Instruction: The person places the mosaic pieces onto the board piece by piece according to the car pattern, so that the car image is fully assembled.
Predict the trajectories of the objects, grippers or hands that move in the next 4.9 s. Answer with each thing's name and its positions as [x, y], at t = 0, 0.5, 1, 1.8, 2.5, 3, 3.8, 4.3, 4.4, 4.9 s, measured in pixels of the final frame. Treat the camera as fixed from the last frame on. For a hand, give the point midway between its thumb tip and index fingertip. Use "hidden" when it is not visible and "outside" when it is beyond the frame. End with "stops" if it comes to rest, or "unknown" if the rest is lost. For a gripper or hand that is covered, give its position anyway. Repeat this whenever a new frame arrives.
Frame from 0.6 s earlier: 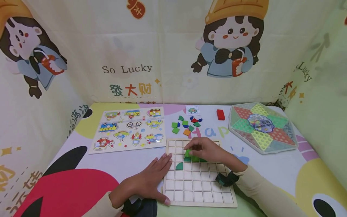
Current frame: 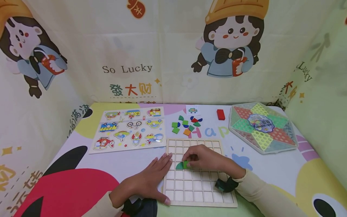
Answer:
right hand: [185, 166] [186, 166] [186, 167] [189, 146] [189, 134] [186, 131] [184, 133] stops

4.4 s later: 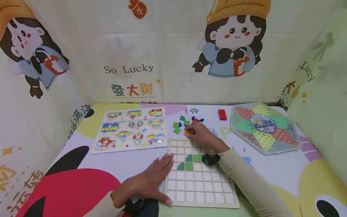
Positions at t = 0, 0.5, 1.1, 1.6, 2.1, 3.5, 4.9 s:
orange square tile: [187, 133] [186, 134] [192, 140] [194, 151] [197, 163] [198, 166] [198, 166]
right hand: [185, 134] [186, 135] [191, 139] [193, 152] [196, 163] [197, 141] [194, 120]

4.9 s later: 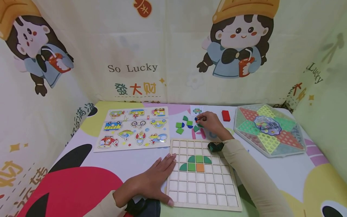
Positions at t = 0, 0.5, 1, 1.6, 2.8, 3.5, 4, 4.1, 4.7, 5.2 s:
red quarter-circle tile: [198, 121] [198, 120] [200, 120] [202, 120] [205, 146] [208, 164] [208, 166] stops
right hand: [197, 121] [197, 121] [200, 118] [202, 119] [205, 146] [208, 165] [208, 168] stops

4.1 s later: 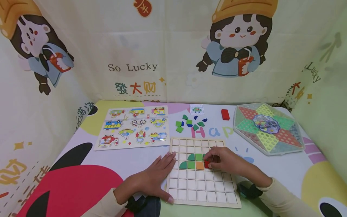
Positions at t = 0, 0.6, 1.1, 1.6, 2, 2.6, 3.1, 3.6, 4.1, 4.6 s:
right hand: [207, 165] [207, 168] [207, 167] [206, 152] [204, 139] [203, 127] [200, 124] [200, 126] [203, 122] [204, 123]

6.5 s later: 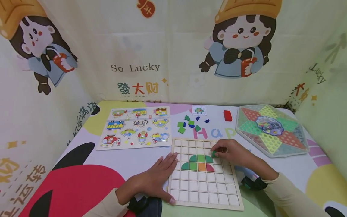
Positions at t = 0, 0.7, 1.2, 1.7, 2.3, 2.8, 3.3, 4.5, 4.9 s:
dark green quarter-circle tile: [214, 154] [215, 166] [218, 168] stops
right hand: [213, 155] [215, 167] [216, 169] [216, 168] [210, 155] [203, 140] [200, 131] [196, 129] [195, 130]

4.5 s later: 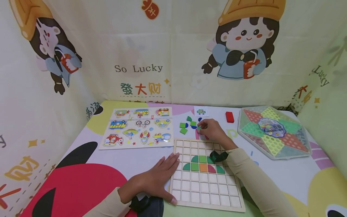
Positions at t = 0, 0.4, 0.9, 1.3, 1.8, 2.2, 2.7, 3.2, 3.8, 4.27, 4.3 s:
dark green quarter-circle tile: [198, 130] [197, 130] [196, 135] [195, 140] [191, 150] [188, 162] [186, 173] stops
right hand: [198, 130] [197, 131] [196, 136] [195, 140] [190, 151] [188, 164] [185, 174] [183, 177] [185, 167] [187, 152] [188, 152]

